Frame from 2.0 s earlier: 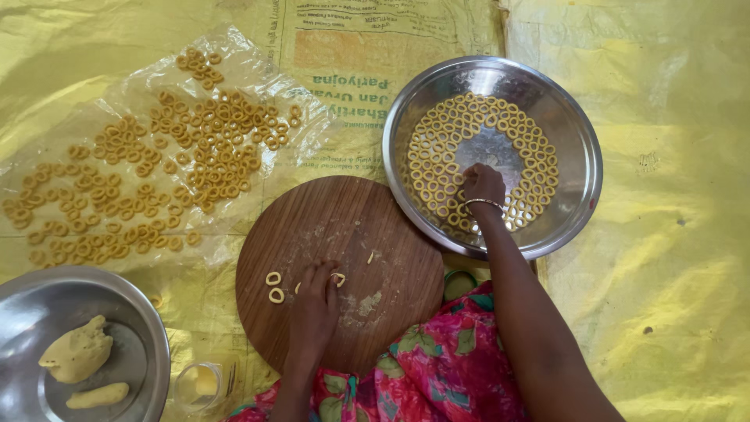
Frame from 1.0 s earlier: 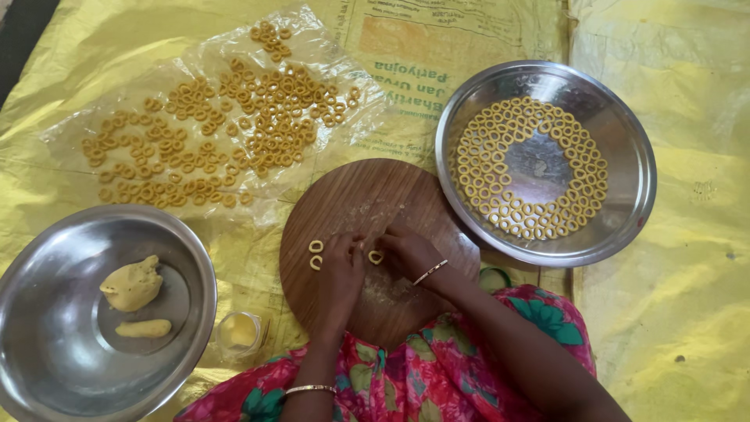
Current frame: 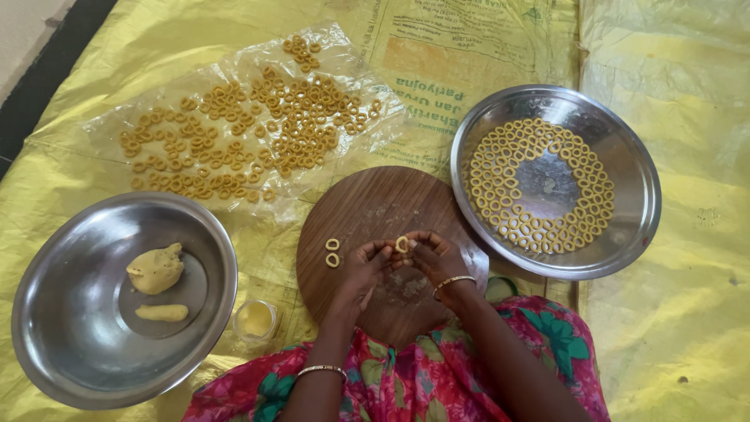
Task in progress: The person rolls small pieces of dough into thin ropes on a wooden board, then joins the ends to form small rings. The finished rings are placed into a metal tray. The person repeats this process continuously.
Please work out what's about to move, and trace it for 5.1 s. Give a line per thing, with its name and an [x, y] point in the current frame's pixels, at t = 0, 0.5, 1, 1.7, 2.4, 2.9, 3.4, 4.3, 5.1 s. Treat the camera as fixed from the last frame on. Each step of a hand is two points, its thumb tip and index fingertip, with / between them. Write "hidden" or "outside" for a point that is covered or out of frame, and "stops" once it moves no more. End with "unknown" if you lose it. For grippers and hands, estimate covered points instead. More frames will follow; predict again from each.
left hand: [389, 248]/[395, 246] [390, 249]/[393, 245] [390, 244]/[392, 242] [387, 239]/[385, 233] [393, 241]/[388, 232] [390, 241]/[389, 232] [384, 237]/[385, 228] [392, 243]/[392, 238] [387, 239]/[390, 237]

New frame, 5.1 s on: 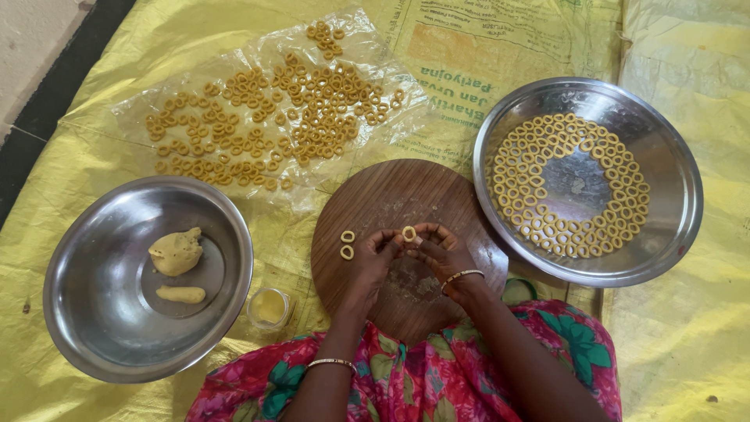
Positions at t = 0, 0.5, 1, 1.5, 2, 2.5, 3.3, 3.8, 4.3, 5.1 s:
small dough ring: [409, 233] [412, 236] [408, 239] [408, 240] [406, 242] [500, 206] [561, 207] [560, 208] hidden hidden
left hand: [401, 237]/[404, 236] [401, 239]/[405, 238] [398, 236]/[399, 233] [398, 236]/[401, 233] [395, 233]/[399, 237] [384, 240]/[390, 239] [398, 244]/[403, 241] [399, 242]/[404, 240] [394, 241]/[400, 240] [393, 241]/[399, 240]
right hand: [417, 238]/[416, 230] [419, 235]/[414, 232] [416, 238]/[412, 235] [415, 240]/[411, 235] [414, 241]/[410, 237] [506, 211]/[507, 203] [565, 208]/[563, 202] [568, 206]/[567, 203] [650, 221]/[664, 211] [657, 269]/[652, 270]

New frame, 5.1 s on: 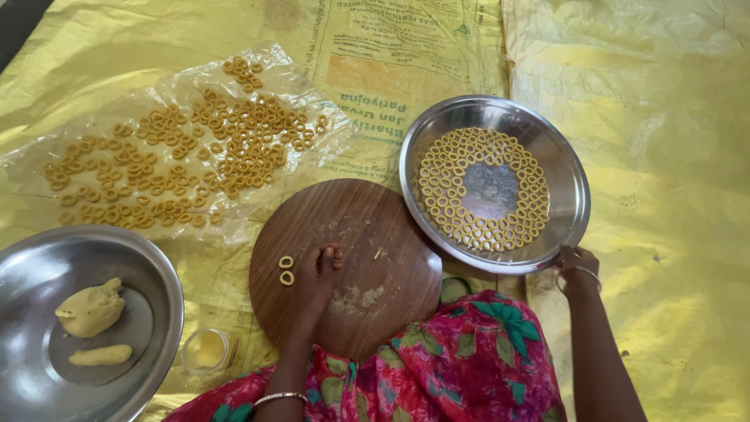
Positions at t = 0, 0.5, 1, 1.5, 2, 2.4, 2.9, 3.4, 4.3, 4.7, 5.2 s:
steel tray of dough rings: [495, 184] [506, 199] stops
small dough ring: [286, 278] [286, 278] [286, 278] [387, 211] hidden hidden hidden hidden hidden hidden hidden
left hand: [329, 249]/[336, 248] [288, 241]/[295, 236] [272, 242]/[280, 236] [285, 248]/[292, 244] [302, 251]/[309, 247] stops
right hand: [558, 242]/[555, 244] [555, 262]/[577, 268] [318, 266]/[318, 262] [403, 211]/[406, 203] [482, 205]/[490, 203] [478, 206]/[485, 205] [479, 206]/[484, 204] [480, 207]/[484, 204] [477, 207]/[484, 205] [480, 207]/[484, 204] [484, 207]/[486, 201]

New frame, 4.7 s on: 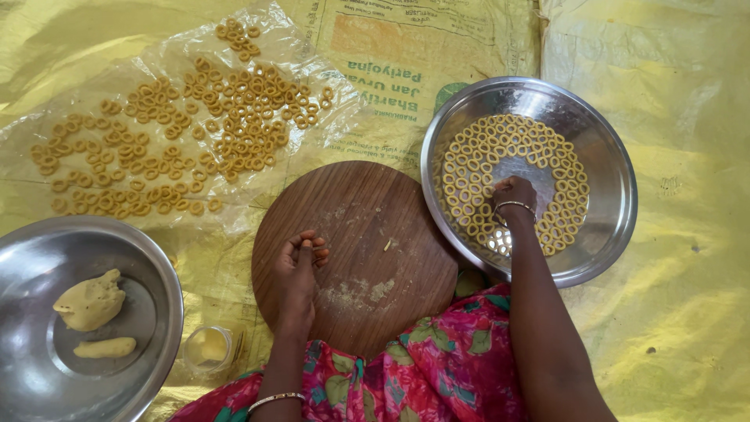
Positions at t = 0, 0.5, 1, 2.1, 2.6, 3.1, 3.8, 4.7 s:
left hand: [307, 240]/[314, 233] [306, 240]/[313, 233] [306, 237]/[312, 231] [259, 230]/[264, 221] [287, 241]/[292, 233] [295, 240]/[301, 233] [295, 240]/[302, 232] [281, 236]/[286, 229]
right hand: [494, 191]/[498, 189] [499, 192]/[501, 185] [499, 194]/[499, 189] [294, 241]/[300, 237] [512, 203]/[516, 200] [503, 203]/[509, 201] [502, 204]/[505, 202] [508, 191]/[502, 184]

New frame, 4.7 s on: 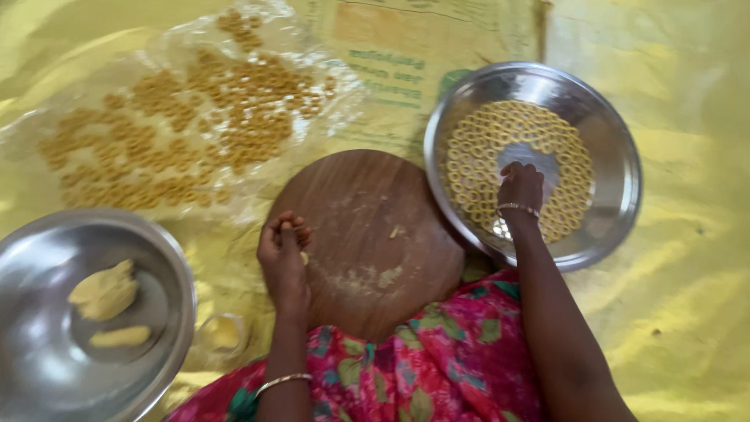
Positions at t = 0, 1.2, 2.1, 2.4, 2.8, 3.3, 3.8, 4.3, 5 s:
steel tray of dough rings: [532, 166] [532, 166] [532, 166] [532, 166] [532, 166] [526, 169] [530, 182] [509, 165] [509, 165]
small dough log: [120, 338] [120, 338] [120, 338] [120, 338] [120, 338] [120, 338] [120, 338] [120, 338] [78, 318]
left hand: [285, 221]/[290, 215] [289, 225]/[292, 217] [295, 222]/[299, 215] [293, 222]/[298, 214] [291, 221]/[294, 214] [297, 221]/[300, 214] [294, 206]/[299, 201] [216, 273]/[216, 244] outside
right hand: [506, 176]/[501, 170] [519, 201]/[526, 199] [513, 202]/[517, 200] [513, 199]/[514, 198] [577, 197]/[603, 190] [565, 248]/[565, 254] [547, 265]/[554, 264] [359, 237]/[351, 226] [97, 330]/[70, 324]

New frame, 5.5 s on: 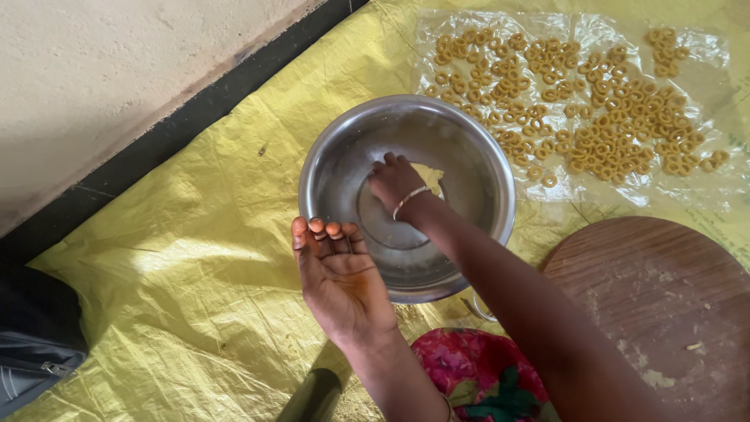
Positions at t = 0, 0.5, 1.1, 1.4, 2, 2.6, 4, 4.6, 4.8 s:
small dough log: hidden hidden outside [712, 345] [675, 349] [644, 352] [625, 314] [641, 342] [638, 316]
left hand: [299, 240]/[303, 224] [307, 233]/[312, 214] [487, 194]/[495, 184] [631, 247]/[634, 242] [615, 252]/[615, 246] [613, 252]/[611, 246] [624, 255]/[625, 248] [637, 258]/[635, 250] [641, 259]/[641, 250]
right hand: [383, 187]/[374, 183] [372, 194]/[371, 188] outside [748, 368]/[749, 345] [655, 306]/[685, 277] [597, 353]/[635, 327] [617, 303]/[656, 274] [616, 378]/[639, 335] [614, 320]/[630, 283]

